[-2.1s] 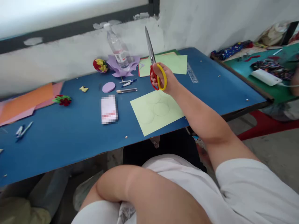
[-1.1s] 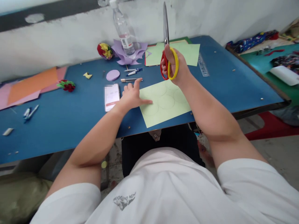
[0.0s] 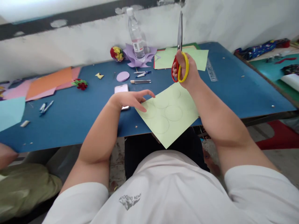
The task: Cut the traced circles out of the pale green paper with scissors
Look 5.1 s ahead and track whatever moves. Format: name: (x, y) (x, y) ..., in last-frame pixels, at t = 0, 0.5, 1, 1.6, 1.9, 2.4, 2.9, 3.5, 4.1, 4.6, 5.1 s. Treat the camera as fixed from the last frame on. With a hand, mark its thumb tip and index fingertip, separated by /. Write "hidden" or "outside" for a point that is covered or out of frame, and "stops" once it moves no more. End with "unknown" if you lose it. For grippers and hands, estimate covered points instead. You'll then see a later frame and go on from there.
scissors with red and yellow handles: (180, 54) (179, 56) (186, 52) (154, 79) (152, 80) (153, 79) (152, 80) (153, 79) stops
pale green paper with traced circles: (167, 113) (169, 119) (162, 97) (97, 37) (125, 47) (127, 56) (129, 67) (129, 59) (130, 60) stops
left hand: (148, 111)/(155, 102) (150, 120)/(159, 115) (148, 104)/(151, 102) (117, 60)/(89, 35) (133, 73)/(109, 44) (135, 83)/(110, 48) (139, 71)/(131, 60) (140, 75)/(127, 56) (140, 77)/(126, 56) (141, 78)/(125, 55) (142, 80)/(130, 61)
right hand: (171, 46)/(177, 59) (174, 48)/(172, 61) (190, 39)/(174, 57) (149, 80)/(151, 82) (146, 82)/(149, 84) (148, 81)/(148, 84) (147, 82)/(147, 86) (148, 82)/(149, 87) (148, 80)/(150, 86) stops

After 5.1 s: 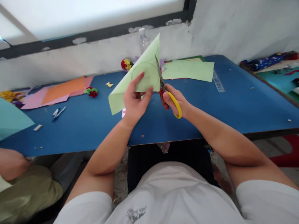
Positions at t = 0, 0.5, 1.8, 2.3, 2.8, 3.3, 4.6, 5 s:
left hand: (153, 92)/(143, 74) (154, 90)/(149, 79) (154, 90)/(143, 73) (155, 89)/(136, 68) (153, 91)/(132, 65) (151, 91)/(125, 64) (150, 91)/(128, 62) (149, 90)/(131, 62)

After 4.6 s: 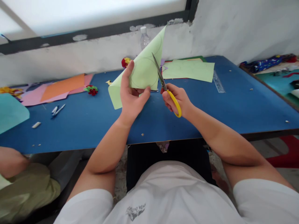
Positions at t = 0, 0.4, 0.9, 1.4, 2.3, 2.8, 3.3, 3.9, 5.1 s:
pale green paper with traced circles: (142, 68) (142, 68) (141, 69) (141, 68) (141, 67) (140, 68) (145, 69) (152, 66) (152, 67)
left hand: (150, 90)/(129, 60) (149, 89)/(132, 60) (148, 88)/(134, 63) (148, 86)/(135, 62) (144, 89)/(129, 62) (145, 86)/(133, 65) (149, 92)/(138, 67) (153, 92)/(143, 70) (154, 93)/(144, 71)

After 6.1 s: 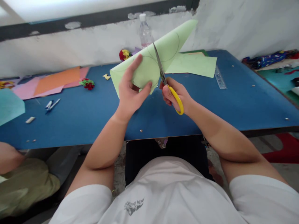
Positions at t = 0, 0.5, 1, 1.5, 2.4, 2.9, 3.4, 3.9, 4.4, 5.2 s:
left hand: (152, 84)/(139, 58) (152, 88)/(138, 56) (151, 87)/(136, 55) (150, 90)/(134, 51) (146, 86)/(134, 49) (148, 86)/(132, 47) (146, 89)/(129, 45) (145, 90)/(133, 47) (146, 90)/(135, 48) (148, 90)/(134, 48)

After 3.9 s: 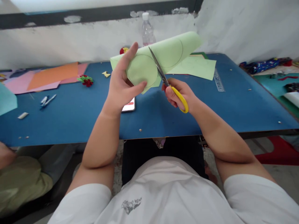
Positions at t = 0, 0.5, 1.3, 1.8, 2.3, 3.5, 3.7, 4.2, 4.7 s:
pale green paper with traced circles: (152, 61) (153, 63) (153, 63) (154, 63) (160, 60) (154, 63) stops
left hand: (146, 89)/(136, 46) (147, 89)/(138, 46) (149, 89)/(137, 46) (148, 90)/(137, 46) (147, 91)/(139, 48) (142, 82)/(135, 49) (141, 82)/(135, 49) stops

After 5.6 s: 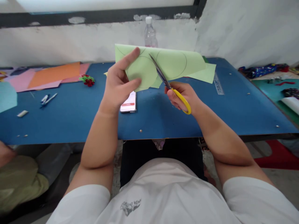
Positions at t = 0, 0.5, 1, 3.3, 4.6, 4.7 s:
pale green paper with traced circles: (154, 66) (154, 66) (154, 66) (155, 69) (144, 64) (144, 64)
left hand: (139, 89)/(134, 52) (139, 85)/(135, 52) (139, 81)/(135, 53) (136, 84)/(135, 56) (134, 81)/(133, 51) (134, 81)/(133, 51)

